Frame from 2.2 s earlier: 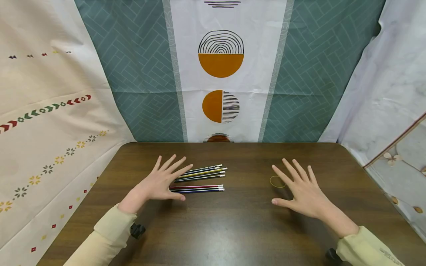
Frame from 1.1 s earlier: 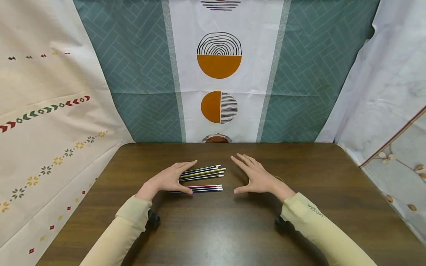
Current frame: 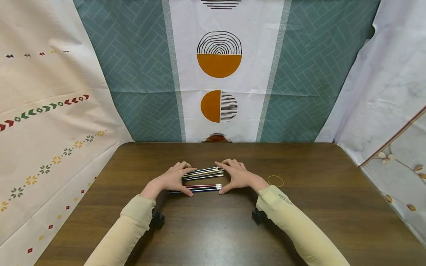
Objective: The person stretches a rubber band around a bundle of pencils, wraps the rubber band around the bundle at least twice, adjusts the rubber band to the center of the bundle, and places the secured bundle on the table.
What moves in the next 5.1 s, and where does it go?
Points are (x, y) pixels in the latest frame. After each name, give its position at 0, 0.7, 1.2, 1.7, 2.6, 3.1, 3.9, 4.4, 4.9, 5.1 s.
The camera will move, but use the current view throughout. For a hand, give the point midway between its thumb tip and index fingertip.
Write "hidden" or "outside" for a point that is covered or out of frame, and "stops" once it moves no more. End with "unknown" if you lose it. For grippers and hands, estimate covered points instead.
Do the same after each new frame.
right hand: (215, 177) (216, 181) (216, 182) (217, 181) (220, 181) stops

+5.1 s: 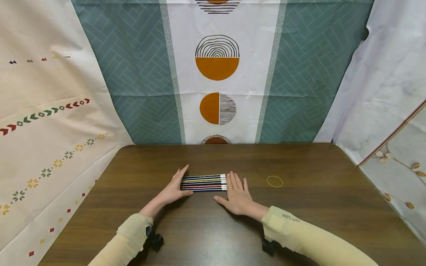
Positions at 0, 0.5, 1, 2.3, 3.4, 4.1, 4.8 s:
left hand: (188, 179) (190, 180) (191, 183) (192, 185) (192, 185) (192, 187) (191, 189)
right hand: (220, 185) (216, 182) (211, 182) (211, 183) (211, 185) (211, 186) (211, 188)

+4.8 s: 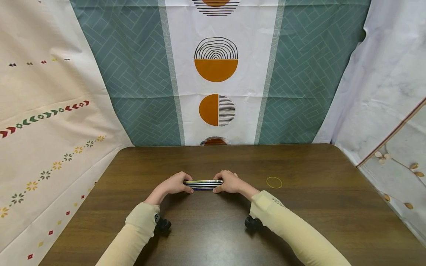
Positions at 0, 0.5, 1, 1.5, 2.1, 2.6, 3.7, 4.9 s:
bundle of colored pencils: (202, 185) (202, 185) (204, 183) (205, 184) (206, 185) (206, 186) (211, 183) (217, 186)
left hand: (190, 191) (190, 190) (191, 190) (192, 194) (194, 195) (197, 195) (216, 190) (226, 185)
right hand: (211, 189) (212, 189) (212, 187) (210, 187) (210, 182) (210, 182) (217, 178) (228, 164)

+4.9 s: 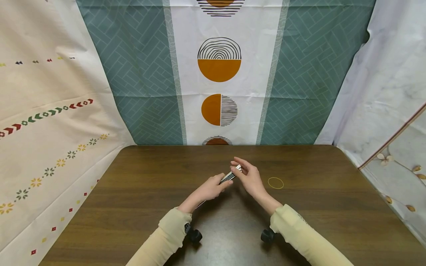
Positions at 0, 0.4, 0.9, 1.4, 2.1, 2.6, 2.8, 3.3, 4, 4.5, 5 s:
left hand: (228, 184) (230, 184) (229, 181) (228, 183) (233, 182) (235, 179) (235, 179) (235, 180) (236, 180) (238, 179) (239, 183)
right hand: (230, 163) (231, 164) (233, 166) (232, 171) (238, 173) (240, 172) (241, 173) (243, 175) (244, 176) (259, 174) (277, 190)

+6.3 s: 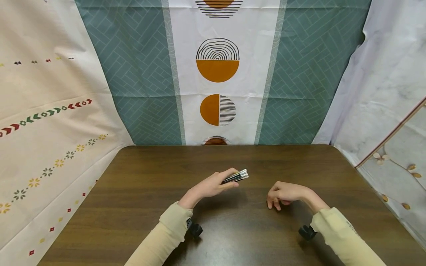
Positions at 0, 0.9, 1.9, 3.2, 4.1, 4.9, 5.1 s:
bundle of colored pencils: (223, 182) (224, 184) (224, 184) (222, 174) (224, 171) (226, 177) (225, 178)
yellow rubber band: (270, 199) (248, 178) (239, 179) (235, 168) (236, 161) (242, 168) (242, 169)
left hand: (238, 181) (240, 187) (240, 185) (231, 165) (233, 166) (239, 176) (239, 179)
right hand: (267, 203) (243, 178) (235, 181) (231, 185) (244, 153) (239, 160) (238, 162)

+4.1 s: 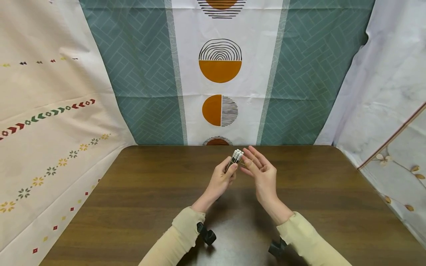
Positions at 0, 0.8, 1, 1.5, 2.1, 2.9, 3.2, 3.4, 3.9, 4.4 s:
bundle of colored pencils: (226, 171) (228, 177) (228, 178) (227, 184) (228, 179) (227, 177) (226, 178) (226, 179) stops
yellow rubber band: (238, 161) (244, 168) (244, 170) (245, 178) (239, 168) (243, 167) (242, 170) (242, 174) (242, 176) (243, 180)
left hand: (235, 167) (241, 176) (241, 179) (241, 188) (239, 178) (240, 177) (240, 179) (239, 182) (237, 184) (237, 187)
right hand: (246, 153) (241, 160) (241, 162) (240, 163) (246, 156) (244, 163) (242, 167) (241, 171) (239, 174) (241, 180)

